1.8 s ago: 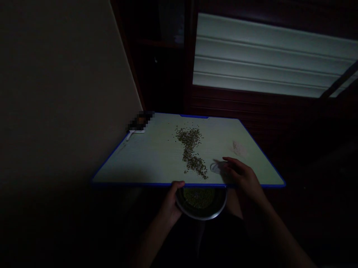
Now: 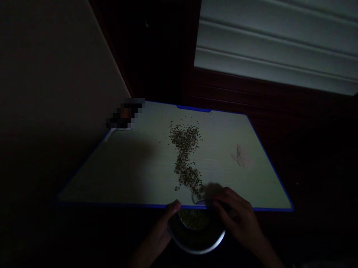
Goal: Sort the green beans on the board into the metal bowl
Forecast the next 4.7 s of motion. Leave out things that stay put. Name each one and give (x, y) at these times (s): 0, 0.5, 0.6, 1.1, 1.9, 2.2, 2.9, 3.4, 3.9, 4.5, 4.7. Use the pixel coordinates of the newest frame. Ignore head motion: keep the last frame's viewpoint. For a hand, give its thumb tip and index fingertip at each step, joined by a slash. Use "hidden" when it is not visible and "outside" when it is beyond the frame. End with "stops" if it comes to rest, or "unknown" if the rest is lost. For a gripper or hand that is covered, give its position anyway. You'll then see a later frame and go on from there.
clear plastic spoon: (201, 199) (212, 179) (210, 173) (208, 184) (228, 191) (228, 200) (226, 194) (226, 199) (224, 193) (224, 191) (224, 196)
metal bowl: (197, 227) (201, 231) (202, 231) (210, 233) (216, 231) stops
left hand: (180, 203)/(181, 205) (182, 207)/(179, 205) (182, 207)/(178, 206) (188, 205)/(184, 200) (195, 205)/(193, 197) (196, 203)/(194, 198) (197, 203)/(195, 201) (197, 204)/(195, 205) (197, 203)/(198, 202) (197, 203)/(197, 203) (197, 203)/(195, 206)
right hand: (214, 206)/(212, 200) (226, 188)/(221, 185) (226, 183)/(221, 180) (227, 189)/(217, 185) (247, 199)/(243, 196) (244, 204)/(239, 202) (242, 202)/(237, 199) (244, 207)/(238, 202) (243, 203)/(237, 198) (244, 203)/(237, 199) (244, 205)/(237, 203)

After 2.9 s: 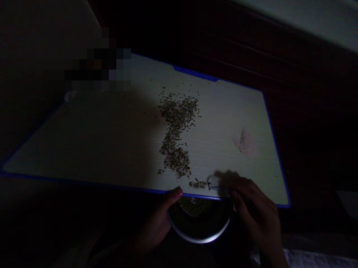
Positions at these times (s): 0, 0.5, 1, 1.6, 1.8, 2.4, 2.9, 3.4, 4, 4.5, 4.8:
right hand: (234, 195)/(229, 191) (235, 201)/(230, 195) (235, 196)/(230, 191) (236, 197)/(230, 192) (235, 200)/(228, 196) (239, 197)/(232, 193) (237, 199)/(230, 194) (238, 204)/(231, 202) (239, 201)/(231, 197) (239, 204)/(229, 196) (238, 203)/(228, 195)

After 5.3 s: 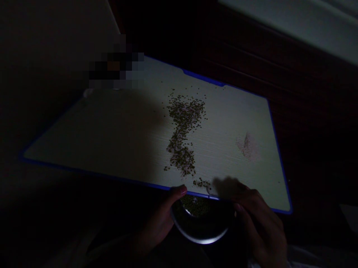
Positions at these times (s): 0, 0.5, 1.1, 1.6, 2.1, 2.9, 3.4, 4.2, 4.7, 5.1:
clear plastic spoon: (216, 193) (215, 193) (218, 191) (217, 193) (218, 179) (217, 184) (215, 192) (216, 180) (216, 188) (218, 187)
right hand: (240, 206)/(229, 197) (238, 206)/(227, 198) (239, 202)/(231, 202) (240, 207)/(231, 200) (239, 196)/(232, 190) (237, 200)/(230, 194) (237, 204)/(227, 196) (237, 198)/(231, 193) (239, 204)/(230, 198) (239, 203)/(231, 198)

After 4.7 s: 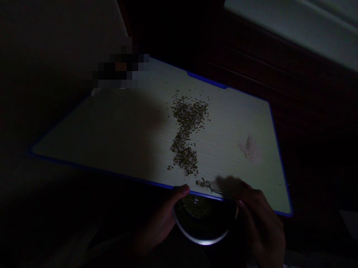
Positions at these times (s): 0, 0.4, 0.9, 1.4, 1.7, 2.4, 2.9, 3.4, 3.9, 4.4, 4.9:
right hand: (241, 205)/(232, 198) (240, 203)/(233, 199) (241, 205)/(231, 201) (238, 208)/(231, 203) (239, 204)/(234, 194) (234, 208)/(227, 201) (235, 207)/(226, 203) (237, 206)/(229, 201) (238, 209)/(229, 206) (239, 202)/(233, 196) (236, 208)/(227, 203)

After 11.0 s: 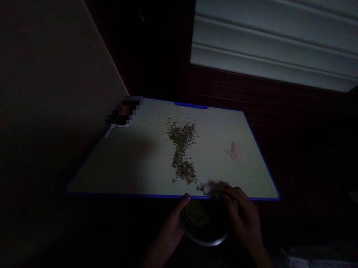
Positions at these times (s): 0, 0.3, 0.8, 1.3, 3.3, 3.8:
clear plastic spoon: (212, 191) (212, 189) (211, 190) (212, 190) (213, 177) (210, 184)
metal bowl: (205, 220) (199, 218) (193, 217) (201, 222) stops
left hand: (190, 195)/(194, 197) (185, 195)/(189, 196) (179, 194)/(182, 194) (185, 197)/(191, 196) (185, 197)/(188, 196) (183, 199)/(186, 199)
right hand: (222, 200)/(221, 194) (217, 198)/(219, 188) (216, 199)/(217, 188) (219, 198)/(220, 191) (225, 189)/(225, 183) (224, 194)/(221, 190)

